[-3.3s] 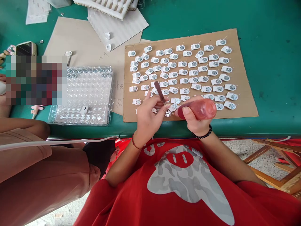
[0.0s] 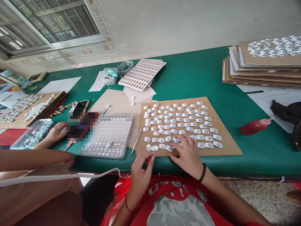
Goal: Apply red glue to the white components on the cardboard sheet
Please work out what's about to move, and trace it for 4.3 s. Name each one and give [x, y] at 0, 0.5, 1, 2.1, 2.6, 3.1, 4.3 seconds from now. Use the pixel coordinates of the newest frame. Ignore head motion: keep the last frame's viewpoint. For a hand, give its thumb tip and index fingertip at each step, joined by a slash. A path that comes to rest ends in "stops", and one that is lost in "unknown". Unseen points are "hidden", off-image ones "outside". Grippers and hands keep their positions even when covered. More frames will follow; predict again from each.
white component with metal disc: [169, 149] [172, 149] [169, 150] hidden [252, 161] [260, 158] [257, 158]
dark brown cloth: [289, 117] [289, 117] [289, 117] outside outside outside outside
left hand: [153, 157]/[154, 154] [171, 163]/[169, 156] [172, 153]/[170, 150] unknown
right hand: [170, 152]/[170, 147] [173, 150]/[174, 148] [171, 151]/[172, 148] outside [296, 161]/[287, 161] [277, 163]/[269, 162] [268, 160]/[263, 159]

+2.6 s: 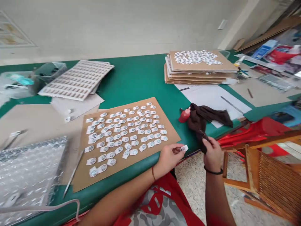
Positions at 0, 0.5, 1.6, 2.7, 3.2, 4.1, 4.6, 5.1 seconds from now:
white component with metal disc: [184, 149] [191, 142] [189, 143] [193, 142] [177, 160] [115, 183] [117, 177] [118, 171]
dark brown cloth: [203, 119] [209, 119] [203, 120] [209, 119] [190, 121] stops
left hand: [186, 151]/[187, 148] [191, 144]/[192, 142] [191, 146]/[191, 147] [191, 144]/[192, 142] [182, 158]/[183, 155] [124, 180]/[125, 175] [106, 187]/[106, 179] [90, 181]/[96, 174]
right hand: [206, 138]/[203, 138] [197, 143]/[194, 144] [193, 143]/[191, 143] [201, 140]/[198, 141] unknown

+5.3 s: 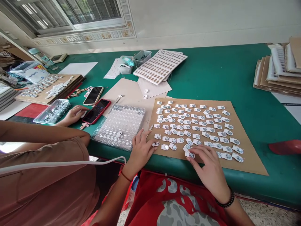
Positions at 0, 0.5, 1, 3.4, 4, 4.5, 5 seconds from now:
red glue squeeze bottle: [286, 148] [286, 148] [286, 148] [269, 147] [246, 155] [279, 161] outside
white component with metal disc: [190, 154] [182, 152] [180, 151] [183, 149] stops
left hand: [155, 146]/[156, 143] [161, 147]/[163, 144] [171, 148]/[173, 144] [191, 159]/[200, 148] [300, 178]/[275, 161] outside outside
right hand: [189, 157]/[189, 152] [182, 152]/[182, 150] [181, 152]/[180, 149] [258, 147]/[259, 144] outside outside unknown

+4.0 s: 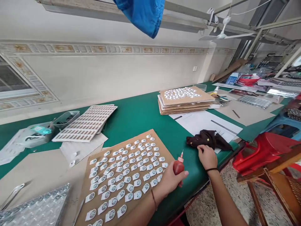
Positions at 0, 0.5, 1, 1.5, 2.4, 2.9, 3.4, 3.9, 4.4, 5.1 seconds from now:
red glue squeeze bottle: [178, 168] [198, 157] [203, 160] [166, 188] [131, 160] [129, 167] [125, 172] [116, 186] [118, 187] [118, 188]
left hand: [188, 172]/[182, 166] [205, 157]/[198, 156] [214, 169]/[207, 171] [178, 190]/[173, 176] [131, 212]/[126, 195] [126, 221]/[124, 202] [128, 219]/[126, 202] stops
right hand: [196, 145]/[197, 145] [202, 142]/[200, 142] unknown

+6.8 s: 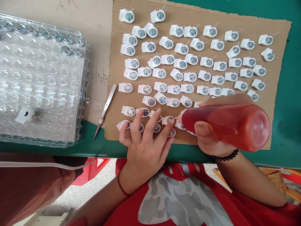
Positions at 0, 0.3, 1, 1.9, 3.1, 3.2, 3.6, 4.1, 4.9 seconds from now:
red glue squeeze bottle: [226, 124] hidden hidden [232, 126] [230, 125] [231, 125] [233, 125] [246, 124] [236, 116]
left hand: [169, 138]/[173, 123] [170, 138]/[174, 123] [163, 125]/[166, 117] [165, 121]/[169, 119] [167, 119]/[166, 120] [166, 119]/[166, 120] [164, 119]/[165, 120] [166, 120]/[166, 121] [165, 121]/[164, 118]

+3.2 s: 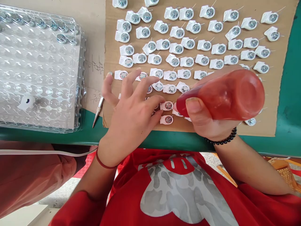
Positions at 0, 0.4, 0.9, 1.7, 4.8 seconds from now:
red glue squeeze bottle: [222, 97] [224, 96] [237, 91] [227, 87] hidden
left hand: [161, 105]/[161, 107] [159, 105]/[161, 107] [161, 106]/[162, 108] [160, 107]/[160, 105] [184, 137]/[188, 119]
right hand: [181, 101]/[194, 96] [183, 100]/[196, 87] [196, 93]/[201, 87] [192, 88]/[199, 83] unknown

